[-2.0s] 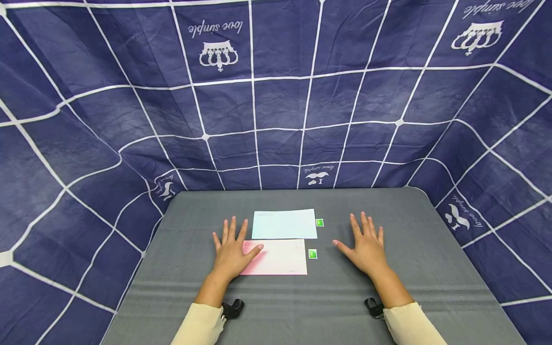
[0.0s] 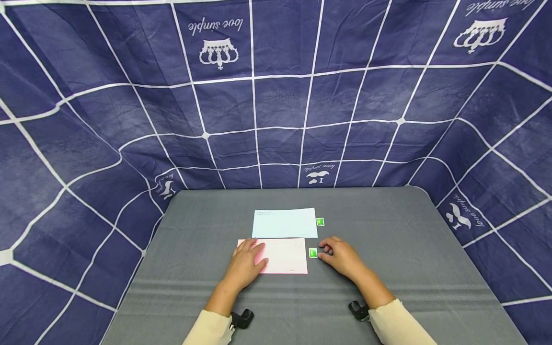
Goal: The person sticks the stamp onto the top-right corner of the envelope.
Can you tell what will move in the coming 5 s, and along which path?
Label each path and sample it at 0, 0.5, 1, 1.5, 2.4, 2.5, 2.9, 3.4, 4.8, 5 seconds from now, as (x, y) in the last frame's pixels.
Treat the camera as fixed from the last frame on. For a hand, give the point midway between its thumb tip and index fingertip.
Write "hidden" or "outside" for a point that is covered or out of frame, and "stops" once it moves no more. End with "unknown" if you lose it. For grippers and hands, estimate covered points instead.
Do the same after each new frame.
green postage stamp: (313, 253) (313, 253) (313, 253) (313, 253) (311, 252) (312, 252) (310, 250) (309, 249) (300, 247) (299, 248)
right hand: (317, 255) (315, 255) (315, 255) (315, 255) (316, 253) (316, 253) (314, 251) (312, 250) (303, 248) (302, 248)

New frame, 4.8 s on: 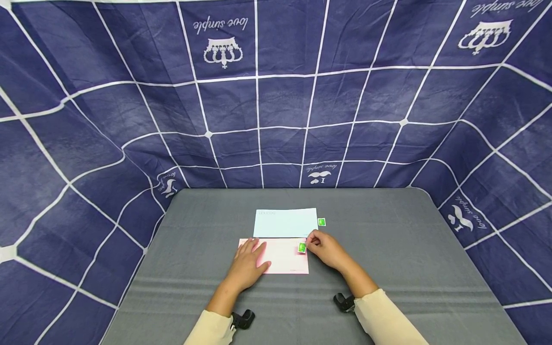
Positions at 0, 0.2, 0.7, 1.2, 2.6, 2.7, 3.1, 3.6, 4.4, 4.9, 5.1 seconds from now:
right hand: (305, 248) (303, 248) (301, 248) (301, 246) (297, 244) (297, 244) (296, 244) (296, 243) (292, 247) stops

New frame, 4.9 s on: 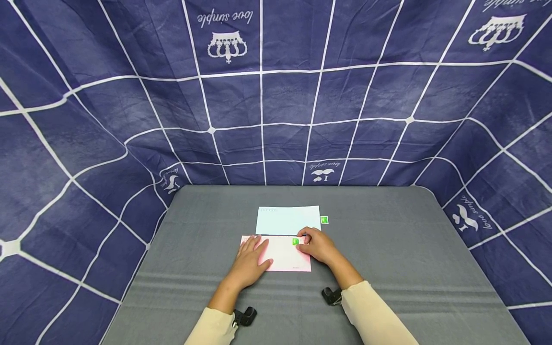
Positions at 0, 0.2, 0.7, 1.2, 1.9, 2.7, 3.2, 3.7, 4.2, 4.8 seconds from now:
right hand: (295, 245) (295, 245) (299, 244) (303, 242) (312, 235) (326, 227) (328, 223) stops

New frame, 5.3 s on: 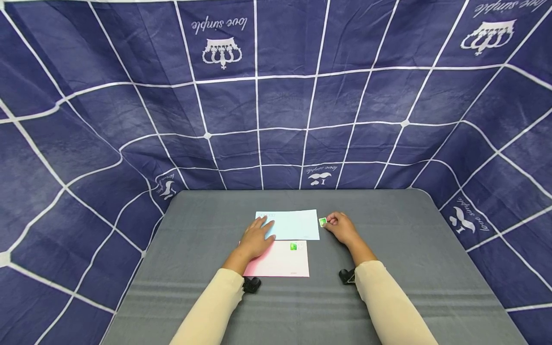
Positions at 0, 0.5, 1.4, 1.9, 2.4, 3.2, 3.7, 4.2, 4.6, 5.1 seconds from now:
green postage stamp: (323, 221) (324, 221) (325, 220) (323, 218) (320, 216) (312, 212) (309, 213) stops
right hand: (325, 226) (327, 223) (327, 222) (326, 221) (323, 218) (314, 215) (311, 215) stops

